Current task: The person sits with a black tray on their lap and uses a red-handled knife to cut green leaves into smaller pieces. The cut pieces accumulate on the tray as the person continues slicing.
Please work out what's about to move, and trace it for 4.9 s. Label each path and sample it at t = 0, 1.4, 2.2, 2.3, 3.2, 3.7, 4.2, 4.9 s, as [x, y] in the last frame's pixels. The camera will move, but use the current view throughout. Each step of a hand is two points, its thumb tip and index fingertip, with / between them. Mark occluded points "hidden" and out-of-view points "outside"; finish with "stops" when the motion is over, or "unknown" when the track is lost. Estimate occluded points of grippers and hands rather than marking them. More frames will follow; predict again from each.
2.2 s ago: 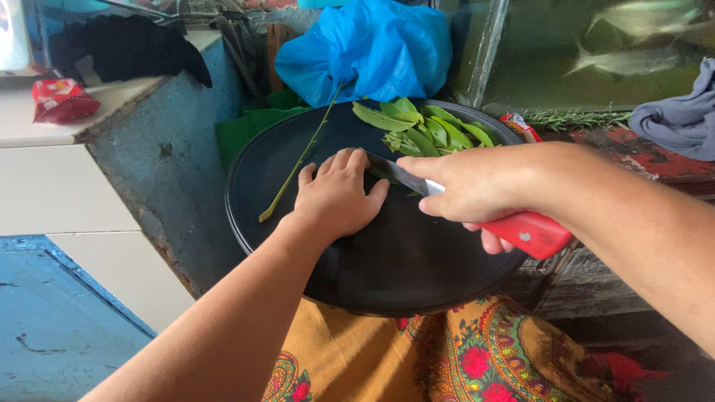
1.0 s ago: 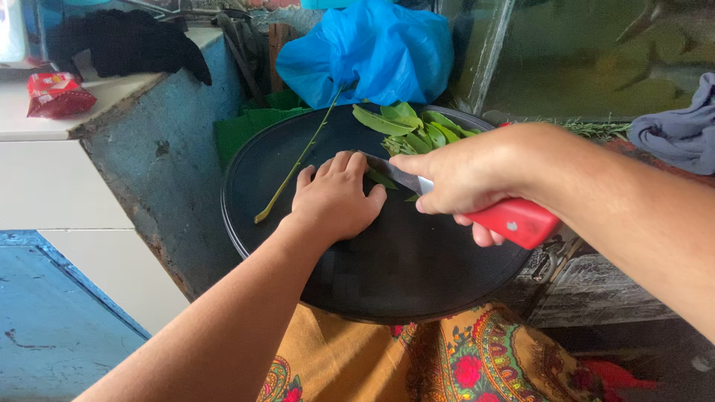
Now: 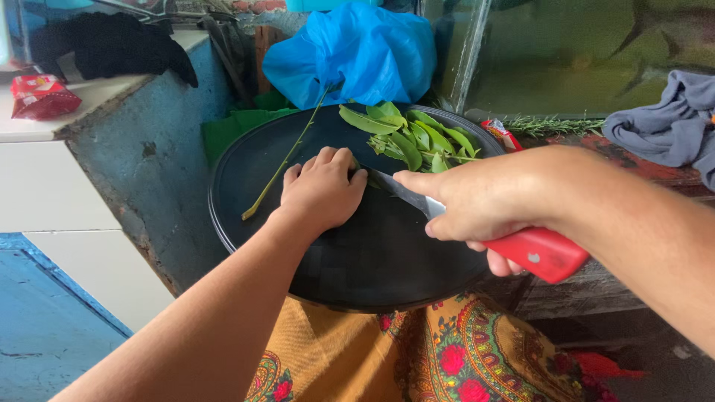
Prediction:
red-handled knife: [435, 208] [411, 191] [411, 189] [410, 191] [405, 187] [399, 180] [387, 167] [411, 201]
right hand: [444, 228]/[405, 170] [419, 211]/[385, 155] [405, 211]/[387, 157] [404, 213]/[385, 158] [402, 210]/[385, 160] [392, 203]/[379, 154] [382, 190]/[369, 142] [413, 219]/[385, 160]

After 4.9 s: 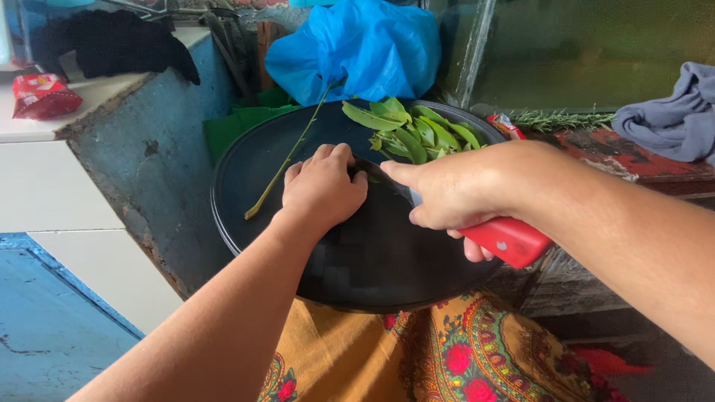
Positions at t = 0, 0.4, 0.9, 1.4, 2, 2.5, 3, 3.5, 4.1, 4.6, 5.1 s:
red-handled knife: [416, 198] [422, 208] [442, 225] [419, 190] [458, 236] [465, 172] [418, 207] [410, 201] [387, 193] [382, 182] [362, 174]
folded green leaf: [368, 175] [360, 171] [356, 168] [359, 167] [359, 165] [353, 167] [347, 170] [348, 169] [345, 157] [352, 169] [352, 172]
left hand: [363, 177]/[349, 164] [368, 181]/[348, 167] [368, 178]/[348, 166] [366, 177]/[350, 163] [366, 179]/[348, 163] [344, 166]/[344, 164] [340, 177]/[346, 168] stops
right hand: [418, 217]/[388, 157] [431, 228]/[395, 165] [446, 246]/[406, 179] [417, 213]/[388, 154] [463, 257]/[418, 186] [460, 193]/[441, 124] [404, 231]/[389, 172] [405, 223]/[386, 168] [399, 212]/[380, 158] [382, 204]/[375, 153] [378, 196]/[365, 144]

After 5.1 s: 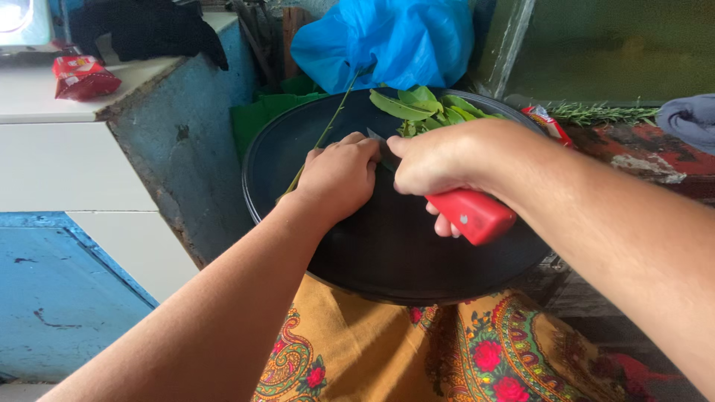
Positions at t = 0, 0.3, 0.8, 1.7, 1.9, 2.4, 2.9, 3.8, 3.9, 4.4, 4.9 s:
red-handled knife: [394, 163] [396, 160] [404, 171] [429, 204] [435, 212] [452, 227] [474, 230] [434, 206] [422, 203] [427, 192] [428, 173]
right hand: [411, 185]/[398, 132] [409, 181]/[398, 130] [416, 195]/[401, 139] [440, 223]/[416, 156] [444, 229]/[421, 163] [458, 247]/[431, 175] [476, 255]/[442, 185] [429, 229]/[422, 167] [428, 226]/[419, 165] [430, 217]/[428, 161] [423, 194]/[422, 147]

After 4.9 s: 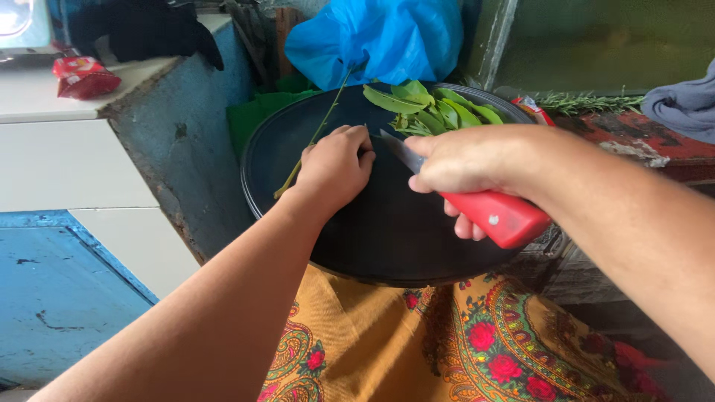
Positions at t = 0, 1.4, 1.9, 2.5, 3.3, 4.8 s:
red-handled knife: [418, 163] [523, 132] [542, 153] [538, 147] [432, 190] [444, 159]
folded green leaf: [371, 138] [408, 128] [415, 134] [402, 139] [402, 139] hidden
small bunch of green leaves: hidden hidden hidden [399, 106] [357, 66] [383, 156]
left hand: [371, 157]/[365, 153] [405, 157]/[403, 134] [407, 118]/[409, 109] [410, 132]/[370, 102] [356, 48]/[347, 53] [385, 161]/[372, 137]
right hand: [413, 182]/[412, 138] [495, 151]/[495, 114] [518, 167]/[512, 135] [511, 162]/[502, 132] [426, 208]/[429, 208] [436, 177]/[413, 139]

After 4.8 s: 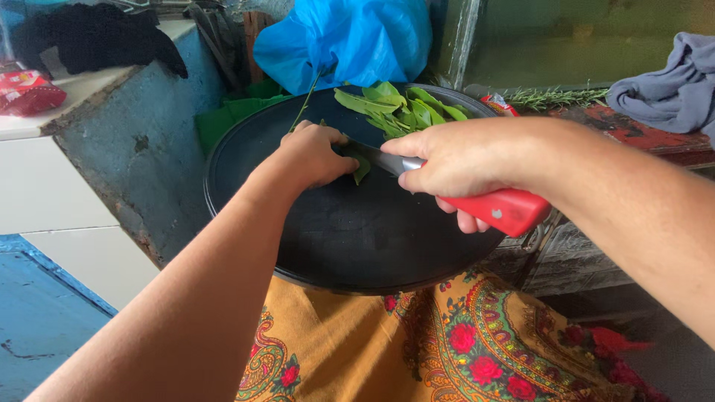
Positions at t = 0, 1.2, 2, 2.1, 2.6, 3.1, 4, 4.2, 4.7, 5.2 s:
red-handled knife: [411, 165] [406, 168] [403, 176] [397, 170] [385, 157] [397, 168] [426, 203] [412, 192] [406, 175] [396, 172]
right hand: [403, 185]/[381, 146] [407, 187]/[384, 139] [413, 195]/[382, 140] [408, 191]/[380, 138] [390, 180]/[368, 131] [397, 193]/[376, 137] [430, 225]/[397, 162] [414, 214]/[388, 153] [400, 198]/[381, 142] [396, 196]/[376, 138]

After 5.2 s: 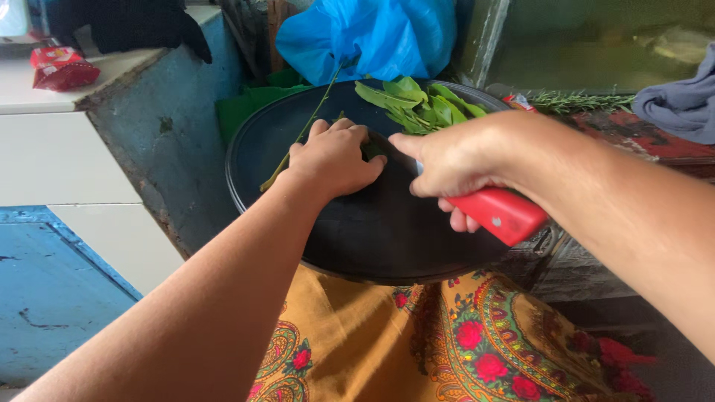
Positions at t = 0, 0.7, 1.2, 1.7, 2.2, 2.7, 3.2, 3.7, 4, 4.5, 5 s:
red-handled knife: [418, 166] [455, 205] [438, 173] [441, 161] [428, 173] [414, 167] [415, 164] [437, 187] [460, 211] [432, 177] [445, 193]
right hand: [417, 190]/[399, 131] [463, 224]/[424, 158] [428, 195]/[407, 137] [434, 184]/[416, 127] [425, 197]/[403, 140] [426, 188]/[399, 135] [413, 186]/[394, 131] [442, 210]/[411, 148] [461, 232]/[424, 163] [430, 202]/[403, 140] [452, 217]/[415, 153]

